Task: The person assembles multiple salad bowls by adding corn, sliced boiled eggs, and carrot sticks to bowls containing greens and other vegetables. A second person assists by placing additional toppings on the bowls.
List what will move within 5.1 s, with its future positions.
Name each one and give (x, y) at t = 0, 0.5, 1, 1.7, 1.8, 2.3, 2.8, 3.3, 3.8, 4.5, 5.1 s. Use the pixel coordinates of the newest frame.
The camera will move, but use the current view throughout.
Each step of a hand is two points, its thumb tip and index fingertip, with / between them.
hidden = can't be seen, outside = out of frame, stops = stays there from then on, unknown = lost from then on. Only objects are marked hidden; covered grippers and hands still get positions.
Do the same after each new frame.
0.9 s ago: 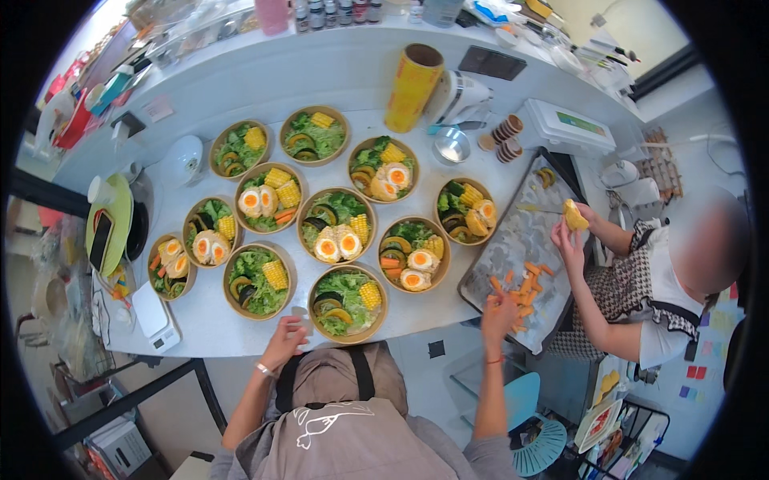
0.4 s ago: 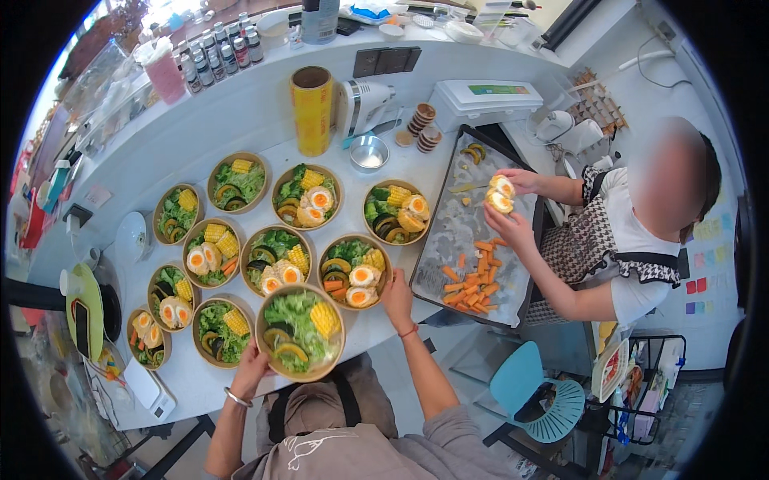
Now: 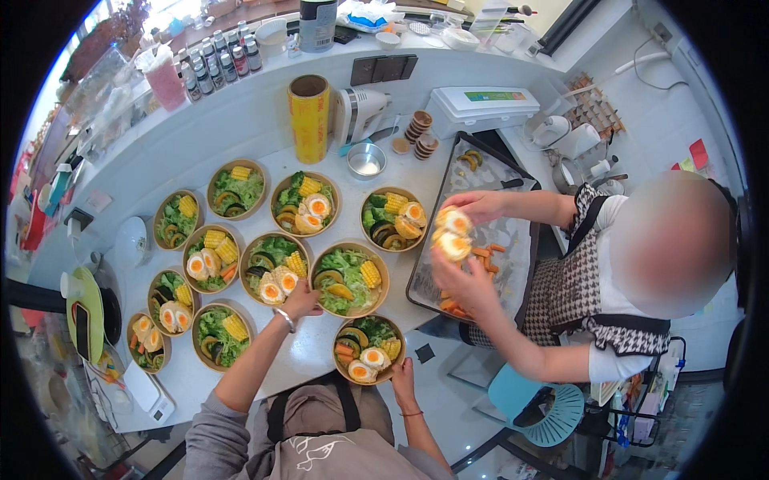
salad bowl with eggs and carrot sticks: (368, 349) (348, 368) (302, 357) (203, 354) (203, 354) (203, 354) (203, 354) (203, 354) (203, 354) (223, 360) (186, 385)
salad bowl with greens, corn and dark squash: (223, 336) (223, 336) (231, 341) (232, 363) (245, 359) (242, 341) (258, 306) (317, 243) (393, 216) (392, 209) (392, 209)
salad bowl with eggs, broccoli and corn: (394, 220) (394, 220) (394, 220) (394, 220) (394, 220) (389, 219) (393, 204) (416, 191) (431, 284) (268, 354) (221, 355)
left hand: (320, 292)/(320, 285) (290, 345)/(284, 331) (219, 370)/(218, 365) (212, 388)/(211, 372) (222, 383)/(222, 366) (218, 376)/(219, 353) (228, 345)/(230, 324) (284, 273)/(289, 258) (358, 239)/(355, 232) (215, 389)/(210, 389) (156, 332)/(153, 324)
right hand: (393, 367)/(397, 363) (381, 382)/(382, 371) (349, 357)/(353, 356) (317, 347)/(316, 341) (332, 350)/(330, 342) (405, 248)/(402, 251) (409, 231)/(413, 229) (433, 237)/(433, 217) (461, 333)/(458, 305) (317, 362)/(308, 334) (276, 366)/(265, 343)

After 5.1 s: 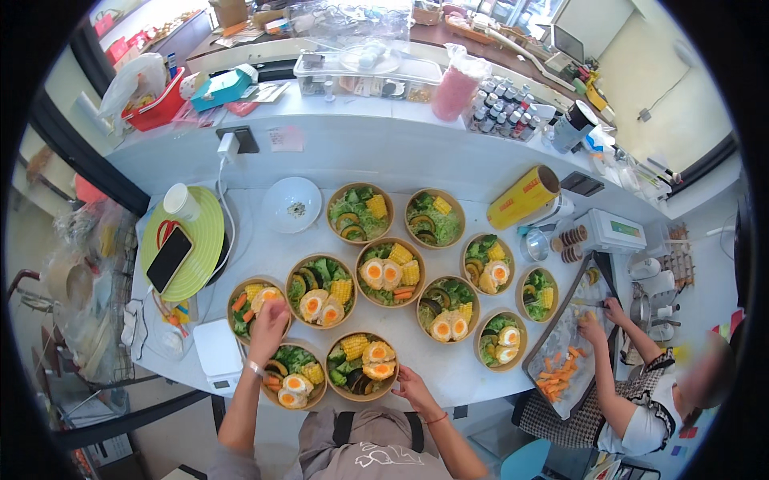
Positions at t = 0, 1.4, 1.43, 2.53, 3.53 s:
salad bowl with leafy greens, corn and squash: (359, 214) (337, 334) (342, 341) (406, 411) (428, 385)
salad bowl with lettuce, corn and squash: (435, 218) (467, 344) (465, 363) (438, 354) (411, 318)
left hand: (286, 312)/(283, 302) (297, 364)/(305, 352) (303, 371)/(312, 360) (376, 442)/(377, 430) (407, 413)/(403, 399)
right hand: (399, 389)/(392, 363) (483, 366)/(481, 360) (481, 385)/(478, 380) (447, 375)/(442, 374) (485, 396)/(481, 390)

